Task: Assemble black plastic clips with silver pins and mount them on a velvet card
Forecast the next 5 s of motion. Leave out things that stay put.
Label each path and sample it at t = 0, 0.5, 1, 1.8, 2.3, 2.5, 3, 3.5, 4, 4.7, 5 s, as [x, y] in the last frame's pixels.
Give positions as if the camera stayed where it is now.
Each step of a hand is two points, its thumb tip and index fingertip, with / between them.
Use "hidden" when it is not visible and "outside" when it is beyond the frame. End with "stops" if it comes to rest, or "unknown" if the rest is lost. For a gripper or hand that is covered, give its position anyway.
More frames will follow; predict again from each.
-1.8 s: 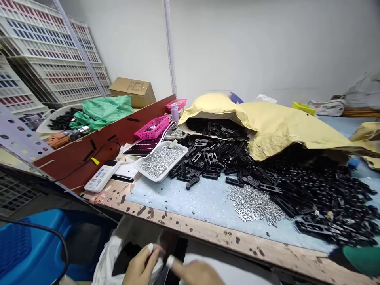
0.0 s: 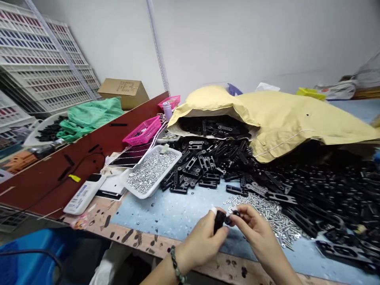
black plastic clip arm: [219, 220] [209, 219] [208, 199] [211, 211] [210, 211] [206, 213] [203, 223] stops
black plastic clip arm: hidden hidden hidden hidden hidden hidden [230, 192] [227, 183] [220, 186] [213, 195] [218, 210]
small black ball-end piece: [233, 215] [219, 214] [221, 200] [219, 217] [218, 222] [217, 224] [215, 230] stops
small black ball-end piece: hidden hidden hidden hidden hidden hidden hidden hidden [263, 168] [221, 195] [227, 211]
left hand: [223, 228]/[224, 218] [216, 221]/[211, 230] [212, 201]/[216, 198] [211, 208]/[216, 210] [210, 207]/[214, 210] [206, 210]/[211, 211] [216, 193]/[219, 196] [231, 182]/[229, 181] [229, 181]/[227, 184] [217, 197]/[214, 200] [215, 206]/[218, 205]
right hand: [229, 214]/[230, 213] [232, 215]/[230, 215] [223, 213]/[226, 206] [221, 217]/[217, 214] [218, 218]/[215, 216] [215, 221]/[211, 218] [236, 185]/[231, 183] [235, 182]/[230, 180] [269, 166]/[261, 164] [226, 192]/[222, 186] [231, 215]/[226, 207]

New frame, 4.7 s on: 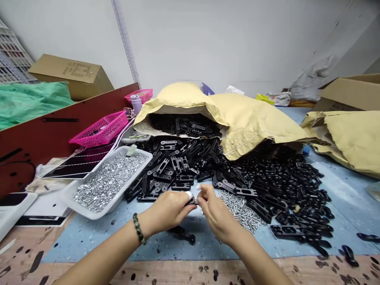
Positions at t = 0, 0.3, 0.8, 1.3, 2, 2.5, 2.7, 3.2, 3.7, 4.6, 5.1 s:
black plastic clip arm: [189, 201] [194, 215] [187, 224] [182, 225] stops
black plastic clip arm: hidden hidden hidden [192, 181] [203, 179] [194, 184] [188, 186] [168, 191] [177, 207] [184, 216] [184, 216]
small black ball-end piece: [197, 201] [202, 216] [196, 229] stops
small black ball-end piece: hidden hidden hidden hidden [225, 172] [204, 187] [199, 188] hidden hidden [194, 220] [194, 220]
left hand: [192, 203]/[189, 207] [190, 212]/[194, 210] [189, 224]/[196, 222] [196, 176]/[199, 180] [206, 185]/[205, 186] [203, 192]/[197, 187] [197, 191]/[189, 195] [171, 191]/[174, 192] [181, 203]/[187, 203] [202, 188]/[204, 186] [201, 181]/[204, 176]
right hand: [201, 196]/[198, 190] [207, 219]/[201, 211] [212, 192]/[207, 183] [213, 180]/[210, 181] [231, 172]/[223, 168] [205, 184]/[204, 192] [201, 181]/[200, 189] [184, 197]/[179, 198] [191, 208]/[185, 209] [233, 171]/[228, 166] [230, 172]/[226, 171]

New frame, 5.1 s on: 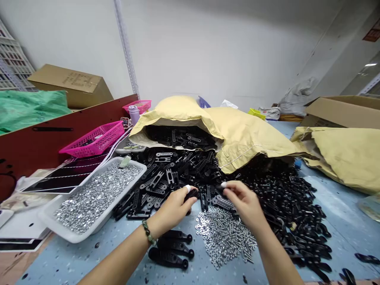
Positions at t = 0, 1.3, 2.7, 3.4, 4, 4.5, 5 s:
black plastic clip arm: [191, 196] [189, 227] [178, 237] stops
black plastic clip arm: hidden hidden [185, 195] [185, 204] [179, 200] [180, 210] [178, 208]
small black ball-end piece: [220, 188] [198, 230] [193, 240] stops
small black ball-end piece: hidden hidden [206, 193] [197, 200] [196, 198] [195, 207] [192, 207]
left hand: [196, 197]/[199, 191] [191, 228]/[196, 224] [188, 196]/[190, 194] [191, 207]/[195, 203] [188, 203]/[186, 203] [186, 210]/[189, 208] [182, 208]/[186, 204]
right hand: [225, 187]/[221, 185] [204, 230]/[199, 229] [211, 190]/[210, 188] [197, 201]/[198, 198] [199, 212]/[198, 203] [202, 216]/[199, 206] [196, 222]/[194, 213]

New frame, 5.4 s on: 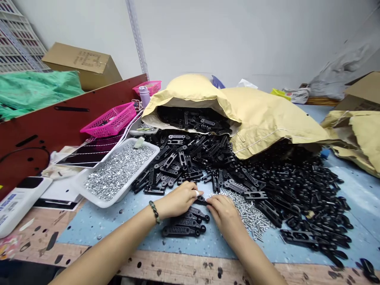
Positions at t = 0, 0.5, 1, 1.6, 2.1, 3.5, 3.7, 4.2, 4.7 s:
black plastic clip arm: [199, 199] [197, 204] [188, 203] stops
left hand: [198, 196]/[205, 195] [193, 201]/[198, 201] [234, 200]/[234, 200] [232, 191]/[234, 194] [191, 188]/[190, 189] [187, 216]/[192, 215] [188, 215]/[192, 217] [199, 208]/[202, 204] [232, 193]/[231, 197]
right hand: [209, 204]/[205, 201] [207, 208]/[203, 206] [240, 203]/[238, 205] [238, 202]/[236, 202] [201, 205]/[197, 210] [211, 204]/[207, 208] [210, 204]/[209, 209] [239, 203]/[234, 200] [255, 202]/[249, 200]

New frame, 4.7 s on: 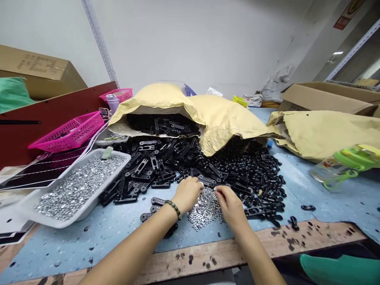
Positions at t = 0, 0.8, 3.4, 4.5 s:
green electric screwdriver: [341, 269] [341, 269] [299, 244] [203, 175]
left hand: [202, 189]/[201, 193] [197, 183]/[204, 182] [155, 242]/[158, 220] [163, 239]/[164, 202]
right hand: [218, 191]/[214, 191] [211, 200]/[210, 198] [268, 241]/[273, 209] [165, 184]/[169, 177]

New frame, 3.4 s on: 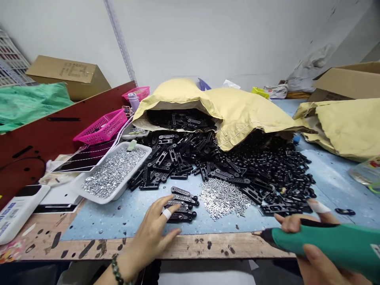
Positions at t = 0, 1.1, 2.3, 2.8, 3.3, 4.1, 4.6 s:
green electric screwdriver: [332, 244] [223, 166] [231, 175] [240, 180] [233, 178] [230, 180] hidden
left hand: [177, 223]/[179, 205] [183, 223]/[184, 190] stops
right hand: [296, 233]/[303, 203] [188, 172]/[190, 166] [190, 178]/[192, 173] [184, 182]/[185, 177] [183, 183]/[183, 178] [181, 185]/[181, 180] unknown

